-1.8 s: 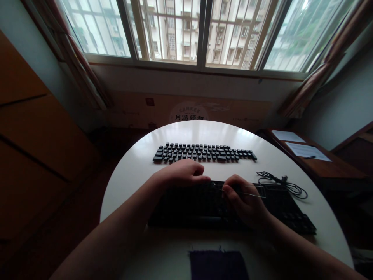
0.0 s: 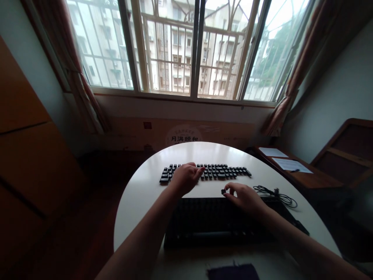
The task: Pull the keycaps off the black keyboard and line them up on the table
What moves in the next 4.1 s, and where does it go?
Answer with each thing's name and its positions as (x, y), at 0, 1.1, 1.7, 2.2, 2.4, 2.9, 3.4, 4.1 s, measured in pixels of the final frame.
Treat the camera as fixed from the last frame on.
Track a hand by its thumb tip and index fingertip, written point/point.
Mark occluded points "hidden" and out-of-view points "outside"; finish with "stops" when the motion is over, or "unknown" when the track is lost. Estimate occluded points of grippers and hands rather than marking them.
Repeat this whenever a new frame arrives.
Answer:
wire keycap puller with black handle: (244, 198) hidden hidden hidden (257, 190) (244, 206) stops
black keycap: (223, 191) (205, 184) (202, 181) (204, 178) stops
left hand: (205, 168)/(197, 182) (190, 164)/(188, 176) (190, 163)/(188, 175) (190, 163)/(188, 175) (196, 167)/(190, 180) (209, 192)/(198, 195) (210, 195)/(198, 197) (211, 198)/(199, 198)
right hand: (226, 193)/(225, 191) (206, 187)/(208, 187) (204, 184)/(206, 184) (210, 177)/(212, 182) (257, 175)/(244, 187) (240, 209)/(237, 206) (238, 205)/(238, 211) (237, 212)/(238, 218)

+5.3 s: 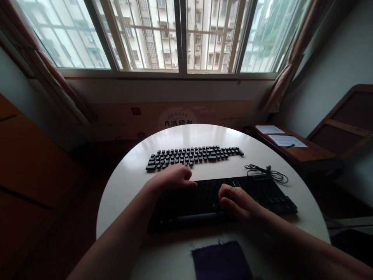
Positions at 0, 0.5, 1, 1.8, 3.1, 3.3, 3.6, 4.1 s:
wire keycap puller with black handle: (228, 195) (235, 187) (230, 194) (234, 197) hidden hidden hidden hidden
black keycap: hidden (217, 194) (204, 181) (215, 185) (195, 166) (191, 166) (190, 166) (194, 165)
left hand: (196, 186)/(183, 184) (196, 188)/(184, 187) (210, 185)/(203, 186) (218, 195)/(210, 196) (184, 190)/(178, 189) stops
right hand: (221, 200)/(224, 204) (232, 185)/(230, 191) (225, 198)/(221, 197) (223, 194)/(214, 187) (197, 168)/(195, 166) (195, 168)/(193, 165) (195, 167)/(193, 164) (196, 167)/(193, 162)

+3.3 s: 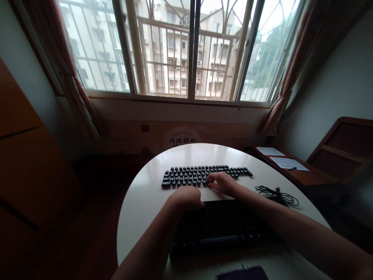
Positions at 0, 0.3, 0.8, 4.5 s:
right hand: (210, 185)/(208, 183) (210, 184)/(208, 182) (212, 184)/(208, 179) (254, 195)/(252, 191)

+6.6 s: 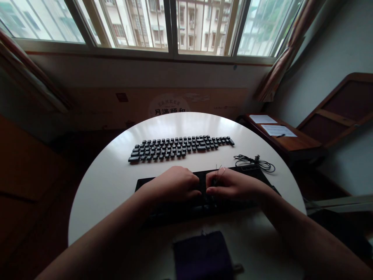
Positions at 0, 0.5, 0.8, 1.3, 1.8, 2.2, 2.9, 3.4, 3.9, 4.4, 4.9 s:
wire keycap puller with black handle: (214, 182) (212, 179) (213, 182) (213, 194) (214, 197) (209, 188) (217, 197) (226, 189) (223, 195) (235, 188) (227, 197)
black keycap: hidden hidden hidden hidden hidden hidden hidden (211, 199) (202, 184) (202, 176) (205, 183)
left hand: (197, 194)/(189, 192) (196, 193)/(189, 191) (195, 193)/(189, 192) (195, 194)/(187, 192) (195, 194)/(187, 192) (195, 194)/(189, 192) (195, 196)/(188, 192) (196, 195)/(188, 192) (206, 191)/(200, 191) (204, 182)/(196, 187) (207, 192)/(206, 192)
right hand: (207, 195)/(210, 194) (206, 192)/(208, 191) (208, 196)/(209, 195) (209, 210)/(210, 207) (210, 213)/(214, 211) (206, 199)/(205, 201) (210, 198)/(209, 203) (219, 185)/(220, 190) (216, 195)/(215, 203) (232, 186)/(222, 187) (213, 193)/(204, 186)

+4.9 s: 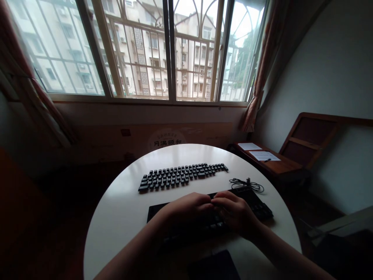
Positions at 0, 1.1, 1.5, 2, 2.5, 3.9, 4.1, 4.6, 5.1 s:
wire keycap puller with black handle: (230, 211) hidden hidden hidden hidden hidden (227, 182) (229, 203) (229, 204)
black keycap: (212, 202) (195, 179) (193, 184) (193, 184) (193, 182) (192, 179) stops
left hand: (214, 208)/(213, 211) (199, 207)/(192, 208) stops
right hand: (219, 209)/(211, 203) (198, 181)/(194, 179) (195, 185)/(191, 183) (195, 184)/(193, 183) (195, 182)/(193, 182) (204, 160)/(194, 163) (225, 170)/(215, 182) (220, 197)/(226, 210) (220, 195)/(228, 206)

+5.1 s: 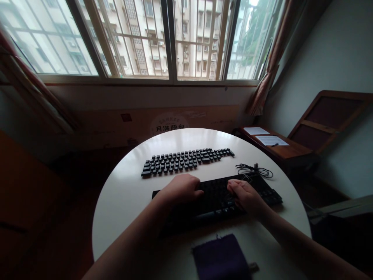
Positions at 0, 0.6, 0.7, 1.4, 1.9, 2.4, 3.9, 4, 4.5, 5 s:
wire keycap puller with black handle: (235, 191) (235, 194) (235, 195) (242, 190) (235, 197) (245, 194) hidden hidden hidden hidden
black keycap: hidden hidden hidden (226, 198) (213, 188) (212, 183) hidden hidden (202, 159) (201, 167)
left hand: (202, 194)/(196, 193) (202, 194)/(195, 193) (202, 194)/(195, 193) (201, 193)/(194, 193) (219, 192)/(210, 192) (213, 189)/(209, 190) (224, 198)/(214, 200) (215, 194)/(203, 196) (205, 205)/(199, 201) (206, 205)/(199, 200)
right hand: (226, 181)/(234, 193) (226, 186)/(234, 199) (226, 189)/(235, 202) (232, 181)/(235, 194) (232, 192)/(228, 203) (247, 189)/(236, 198) unknown

